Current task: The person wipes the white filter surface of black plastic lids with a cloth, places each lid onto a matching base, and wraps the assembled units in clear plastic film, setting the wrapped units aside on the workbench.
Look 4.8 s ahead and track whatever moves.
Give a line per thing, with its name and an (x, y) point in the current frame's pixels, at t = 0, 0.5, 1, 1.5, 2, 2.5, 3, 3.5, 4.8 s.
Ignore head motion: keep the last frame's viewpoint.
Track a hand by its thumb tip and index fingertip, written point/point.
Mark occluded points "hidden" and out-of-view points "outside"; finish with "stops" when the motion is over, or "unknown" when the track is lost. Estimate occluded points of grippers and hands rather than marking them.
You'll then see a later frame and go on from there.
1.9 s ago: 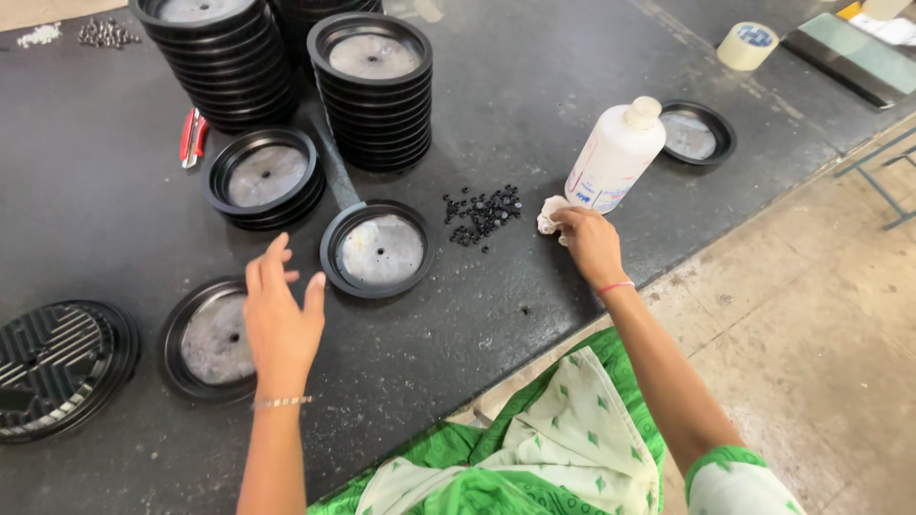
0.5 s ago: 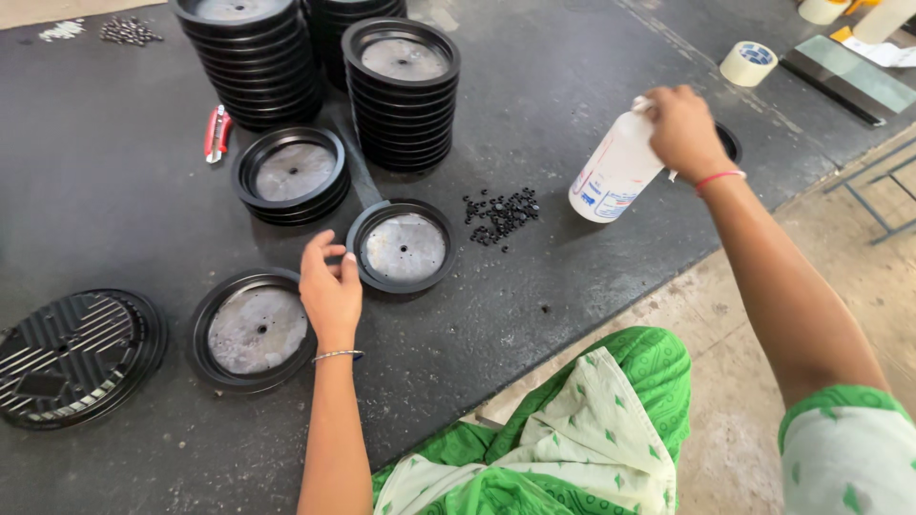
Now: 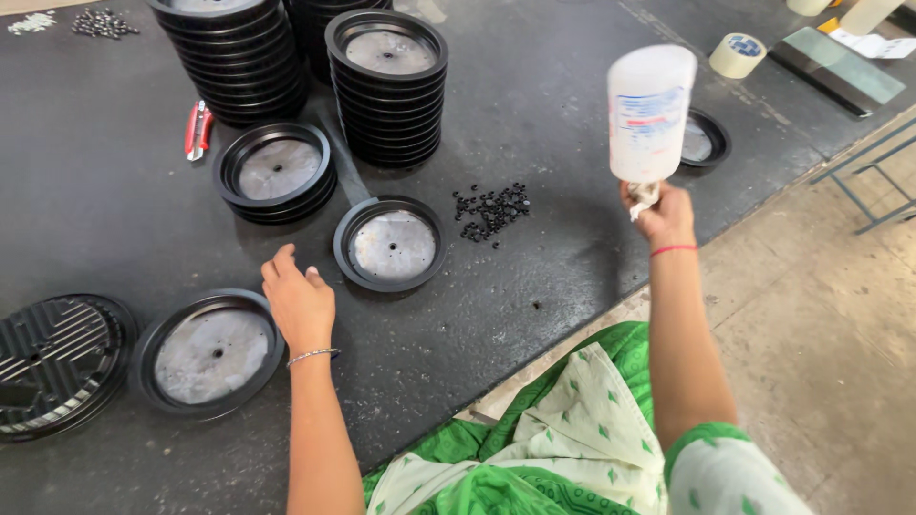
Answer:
white cloth: (643, 199) (645, 103) (489, 233) (417, 252) (411, 244) (422, 342) (393, 222) (372, 222) (432, 326)
white plastic bottle: (648, 117) (629, 155) (628, 163) stops
black round lid with pale filter: (391, 245) (399, 238) (387, 275) (389, 282) (395, 282) (393, 275) (393, 276) (394, 280) (396, 270)
left hand: (314, 270)/(289, 246) (365, 252)/(331, 240) (345, 272)/(328, 246) (349, 275)/(340, 250) (354, 273)/(346, 250) (353, 262)/(337, 242) (372, 296)/(347, 275) (367, 294)/(349, 274) (353, 281)/(344, 263)
right hand: (655, 166)/(643, 151) (663, 115)/(649, 100) (513, 238)/(487, 220) (439, 247)/(419, 247) (437, 237)/(415, 238) (442, 338)/(420, 328) (406, 222)/(401, 215) (390, 222)/(385, 220) (458, 310)/(430, 327)

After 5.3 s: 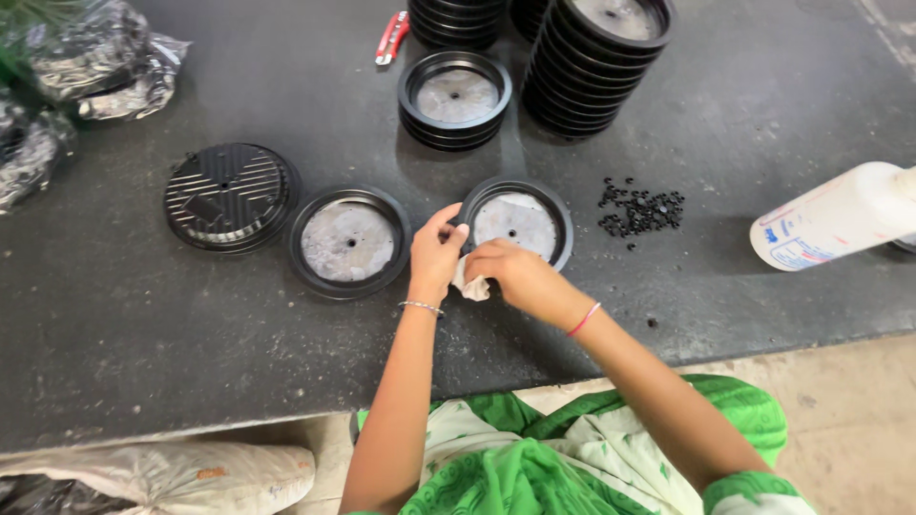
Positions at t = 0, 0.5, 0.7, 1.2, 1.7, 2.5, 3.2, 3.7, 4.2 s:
white cloth: (471, 279) (572, 231) (560, 210) (554, 207) (457, 196) (590, 258) (732, 247) stops
left hand: (467, 228)/(463, 206) (467, 228)/(462, 204) (465, 229)/(460, 205) (467, 233)/(458, 207) (460, 221)/(463, 213) (461, 218)/(460, 203) (508, 278)/(515, 260) (501, 192)/(502, 181) (475, 199)/(470, 200)
right hand: (503, 281)/(475, 280) (595, 234)/(569, 229) (580, 216)/(558, 205) (565, 217)/(561, 208) (474, 205)/(459, 198) (619, 271)/(590, 258) (654, 242)/(659, 229) (620, 247)/(620, 242) (629, 264)/(632, 256)

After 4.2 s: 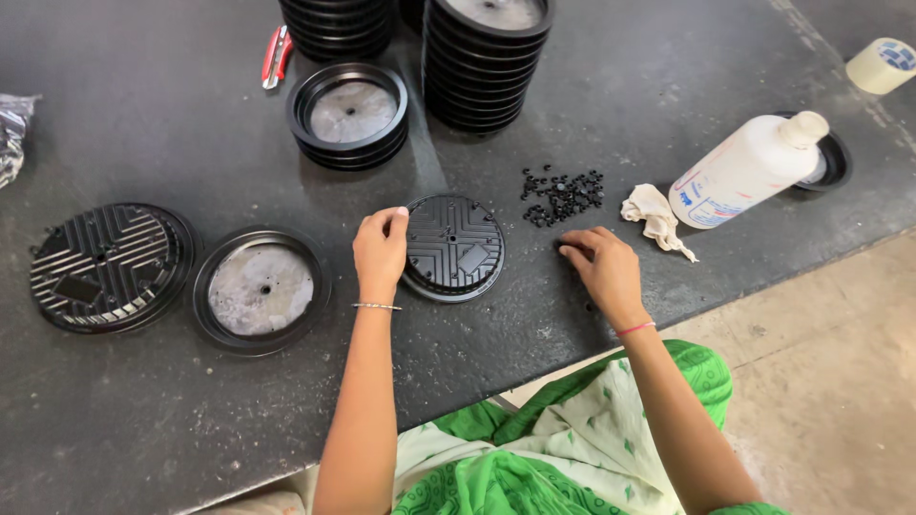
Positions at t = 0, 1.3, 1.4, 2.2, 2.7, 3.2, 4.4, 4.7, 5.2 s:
black round lid with pale filter: (449, 248) (461, 247) (461, 248) (465, 244) (464, 250) (460, 249) (414, 99) (362, 37) (332, 82)
small black plug: (558, 245) (460, 240) (460, 241) (467, 233) hidden hidden hidden hidden hidden
left hand: (402, 212)/(398, 212) (419, 207)/(418, 214) (419, 207)/(418, 215) (419, 204)/(418, 211) (421, 205)/(418, 217) (411, 202)/(411, 217) (398, 117)/(395, 102) (330, 58)/(321, 41) (356, 125)/(360, 115)
right hand: (564, 250)/(565, 240) (468, 243)/(464, 232) (468, 243)/(464, 232) (475, 233)/(459, 177) (473, 243)/(443, 187) (465, 246)/(436, 187) (540, 264)/(546, 240) stops

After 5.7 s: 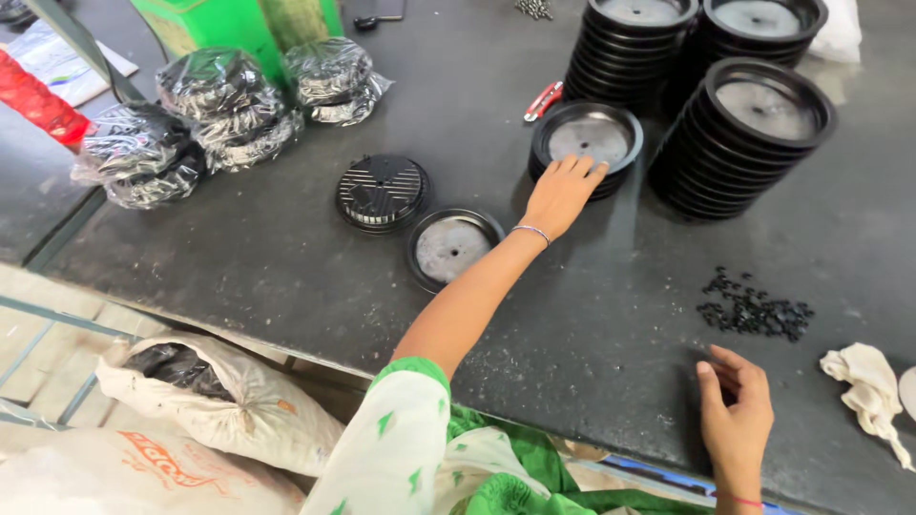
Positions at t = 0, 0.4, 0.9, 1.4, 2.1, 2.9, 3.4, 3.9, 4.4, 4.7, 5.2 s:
white cloth: (867, 389) (867, 389) (867, 389) (866, 376) (659, 302) (675, 322) (680, 325) (599, 363) (687, 320) (621, 259) (674, 294)
black round lid with pale filter: (454, 250) (454, 250) (480, 258) (609, 331) (620, 339) stops
left hand: (583, 186)/(600, 164) (577, 194)/(604, 158) (528, 287)/(529, 250) (588, 240)/(585, 223) (612, 287)/(611, 274) (617, 288)/(619, 275) (617, 288)/(620, 275) (615, 284)/(618, 272) (615, 286)/(616, 270) (607, 291)/(600, 240) (611, 297)/(599, 238)
right hand: (701, 367)/(715, 352) (704, 369)/(716, 353) (705, 376)/(713, 363) (873, 400)/(888, 381) (685, 321)/(668, 302) (708, 352)/(688, 328) (712, 352)/(693, 331) (604, 394)/(605, 375) (694, 338)/(699, 328) (634, 287)/(627, 270) (682, 303)/(687, 295)

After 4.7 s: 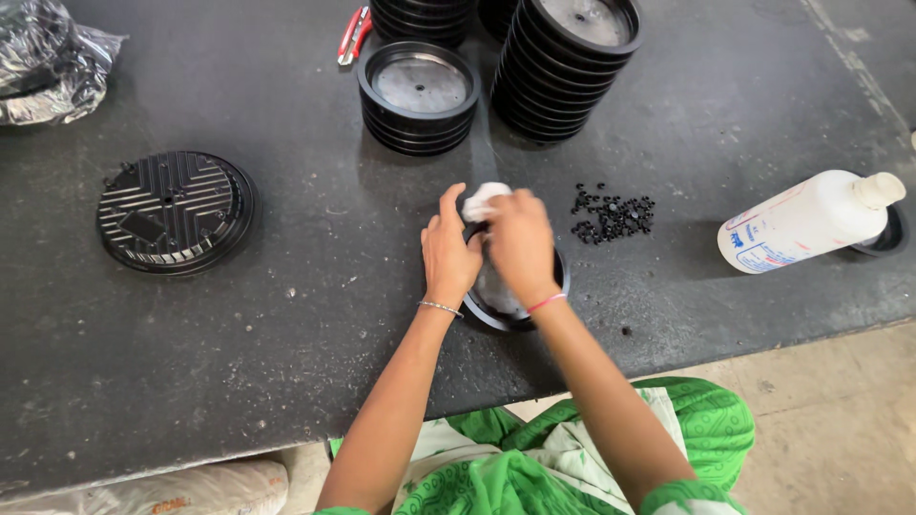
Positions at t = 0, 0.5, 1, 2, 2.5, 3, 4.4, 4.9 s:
white cloth: (485, 202) (539, 220) (463, 217) (449, 281) (566, 325) (556, 270) (694, 234) (694, 234)
black round lid with pale filter: (510, 275) (511, 276) (512, 270) (512, 259) (513, 258) (509, 263) (509, 262) (492, 264)
left hand: (479, 235)/(458, 186) (485, 240)/(457, 184) (464, 234)/(444, 185) (501, 217)/(510, 203) (508, 208)/(514, 197) (494, 213)/(491, 204) (482, 299)/(496, 293) (449, 218)/(453, 212)
right hand: (503, 225)/(492, 210) (547, 224)/(549, 216) (478, 235)/(467, 220) (480, 282)/(449, 280) (593, 314)/(558, 318) (576, 276)/(560, 263) (618, 250)/(619, 236) (591, 242)/(594, 237)

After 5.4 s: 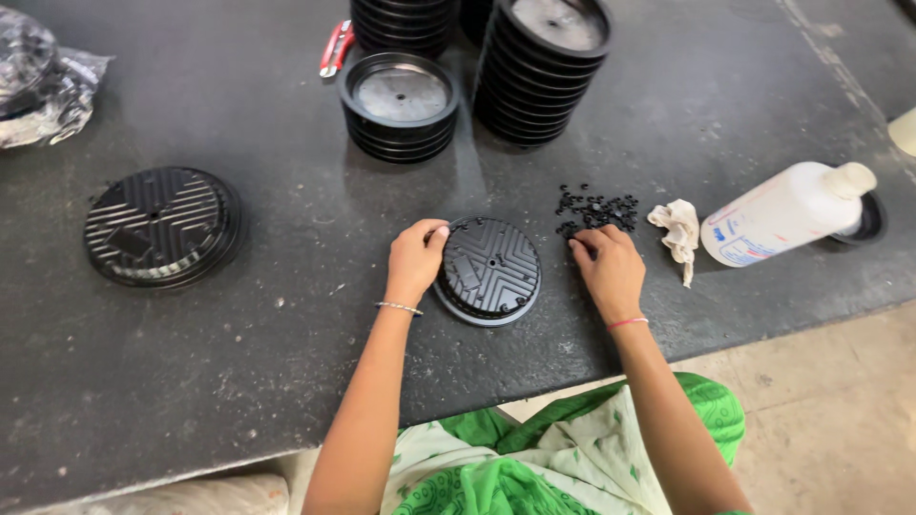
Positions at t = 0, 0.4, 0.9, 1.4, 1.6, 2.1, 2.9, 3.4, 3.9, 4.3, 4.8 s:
black round lid with pale filter: (487, 270) (490, 269) (490, 269) (493, 268) (492, 268) (492, 268) (495, 266) (492, 271) (487, 267) (485, 265) (472, 229)
small black plug: hidden (570, 251) (562, 246) (499, 261) (494, 261) (495, 261) hidden hidden hidden hidden hidden
left hand: (443, 228)/(443, 222) (446, 228)/(446, 222) (446, 228)/(446, 223) (449, 228)/(448, 223) (449, 227)/(449, 222) (450, 228)/(451, 223) (451, 228)/(451, 222) (448, 231)/(448, 228) (445, 229)/(444, 224) (443, 229)/(443, 223) (452, 208)/(458, 193)
right hand: (573, 242)/(579, 238) (575, 248)/(580, 244) (569, 252)/(573, 241) (509, 265)/(508, 252) (501, 267)/(497, 254) (502, 267)/(499, 254) (509, 263)/(480, 205) (503, 268)/(475, 212) (496, 264)/(469, 206) (492, 265)/(472, 204) (560, 261)/(572, 233)

